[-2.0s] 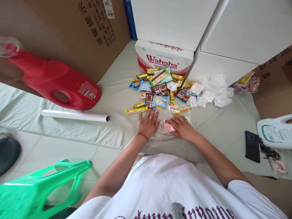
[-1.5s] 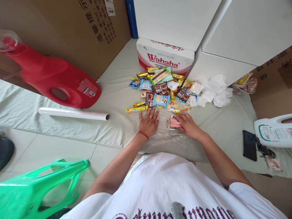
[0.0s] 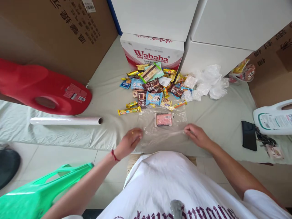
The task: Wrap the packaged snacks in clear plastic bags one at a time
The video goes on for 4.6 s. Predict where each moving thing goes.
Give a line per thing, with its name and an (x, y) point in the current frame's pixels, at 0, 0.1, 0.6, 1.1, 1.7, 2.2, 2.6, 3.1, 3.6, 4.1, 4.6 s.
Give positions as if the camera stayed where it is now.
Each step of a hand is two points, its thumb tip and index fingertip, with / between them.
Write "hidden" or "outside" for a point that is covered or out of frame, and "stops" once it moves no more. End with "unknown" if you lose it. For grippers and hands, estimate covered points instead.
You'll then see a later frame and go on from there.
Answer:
pink snack packet: (164, 119) (164, 119) (164, 119) (168, 119) (168, 119) (166, 121) (161, 122) (161, 121) (161, 122) (168, 122) (170, 122)
clear plastic wrap sheet: (163, 129) (162, 121) (163, 118) (172, 118) (173, 118) (165, 120) (157, 122) (155, 122) (157, 121) (169, 122) (171, 122)
left hand: (140, 136)/(142, 137) (137, 118)/(138, 120) (137, 114)/(137, 112) (164, 122)/(168, 119) (165, 118)/(166, 118) (161, 115)/(153, 107) (153, 118)/(157, 104) (139, 128)/(142, 129) (146, 120)/(146, 120) (164, 120)/(167, 120) (167, 120)/(162, 116)
right hand: (186, 131)/(185, 134) (183, 116)/(183, 118) (178, 109)/(180, 111) (167, 104)/(168, 100) (164, 104)/(164, 103) (165, 119)/(164, 120) (165, 124)/(161, 124) (167, 125)/(158, 124) (167, 130)/(159, 125) (176, 120)/(170, 119) (176, 123)/(176, 124)

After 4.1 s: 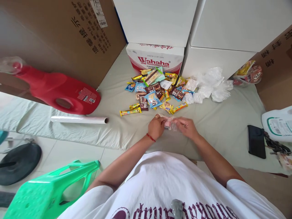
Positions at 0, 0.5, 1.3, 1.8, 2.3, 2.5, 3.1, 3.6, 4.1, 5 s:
dark brown and white snack packet: hidden hidden (184, 130) (241, 92) (240, 77) stops
clear plastic wrap sheet: (169, 123) (171, 123) (184, 130) (241, 92) (240, 77) stops
clear plastic wrap sheet: hidden hidden hidden hidden hidden hidden (198, 105) (172, 122) (173, 121) (173, 118)
left hand: (163, 121)/(167, 121) (167, 122)/(162, 118) (155, 131)/(158, 127) (140, 139)/(140, 138) (139, 139)/(141, 139) (139, 140)/(141, 139) (148, 135)/(148, 135) (172, 124)/(171, 125) (162, 122)/(160, 123) (163, 118)/(160, 120)
right hand: (175, 122)/(170, 121) (175, 124)/(176, 126) (190, 128)/(187, 127) (246, 91)/(242, 90) (245, 75)/(248, 76) (252, 80)/(252, 75) (197, 107)/(199, 109) (174, 126)/(173, 124) (184, 122)/(186, 126) (184, 122)/(185, 123)

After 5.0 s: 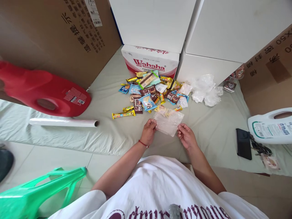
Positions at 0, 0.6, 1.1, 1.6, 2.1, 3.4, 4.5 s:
clear plastic wrap sheet: (168, 122) (165, 124) (167, 128) (164, 128) (172, 125) (170, 142) (158, 127)
left hand: (158, 122)/(155, 124) (164, 125)/(160, 122) (159, 124)/(156, 124) (162, 129)/(161, 124) (156, 126)/(154, 125) (169, 125)/(165, 127) (136, 118)/(133, 121)
right hand: (178, 126)/(179, 126) (167, 131)/(166, 128) (176, 129)/(177, 129) (166, 130)/(167, 128) (182, 129)/(184, 131) (169, 127)/(165, 128) (176, 114)/(178, 116)

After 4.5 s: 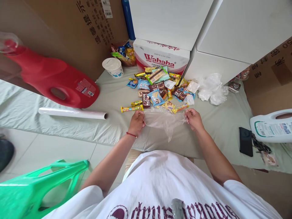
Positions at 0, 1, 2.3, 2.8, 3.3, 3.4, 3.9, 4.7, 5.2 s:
clear plastic wrap sheet: (166, 122) (160, 121) (158, 124) (164, 128) (173, 132) (174, 133) (171, 133) (167, 134) (171, 132)
yellow snack packet: (169, 106) (169, 106) (169, 106) (169, 106) (169, 106) (169, 106) (169, 106) (163, 127) (164, 125)
left hand: (145, 112)/(142, 115) (139, 122)/(136, 125) (141, 129)/(139, 133) (151, 121)/(153, 121) (164, 128)/(164, 120) (164, 128)/(163, 119) (156, 123)/(156, 115) stops
right hand: (184, 110)/(185, 112) (180, 116)/(178, 116) (171, 116)/(172, 106) (173, 144)/(169, 148) (201, 146)/(196, 150) (200, 135)/(192, 133) (178, 103)/(179, 103) (169, 131)/(165, 129) (180, 95)/(184, 90)

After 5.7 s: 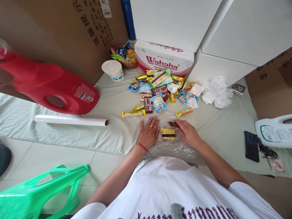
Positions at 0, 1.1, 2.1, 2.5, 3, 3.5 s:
clear plastic wrap sheet: (173, 140) (170, 138) (171, 130) (175, 130) (169, 132) (163, 134)
brown chocolate snack packet: (174, 124) (171, 135) (171, 135) (173, 133) (169, 134) (167, 133)
left hand: (158, 129)/(160, 120) (153, 142)/(155, 135) (139, 116)/(142, 112) (168, 133)/(172, 131) (167, 135)/(169, 135) unknown
right hand: (177, 128)/(172, 120) (182, 155)/(178, 146) (188, 124)/(187, 124) (171, 117)/(171, 116) (174, 137)/(169, 135) (172, 140)/(164, 138)

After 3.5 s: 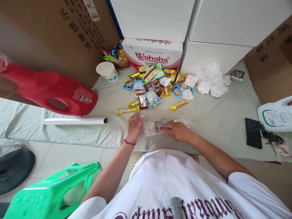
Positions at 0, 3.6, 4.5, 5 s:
white paper cup: (107, 71) (107, 71) (151, 107) (159, 107)
crumpled white plastic wad: hidden (98, 66) (136, 88) (151, 97)
right hand: (168, 133)/(160, 131) (116, 77)/(112, 75) (159, 115)/(153, 116) (169, 113)/(164, 115)

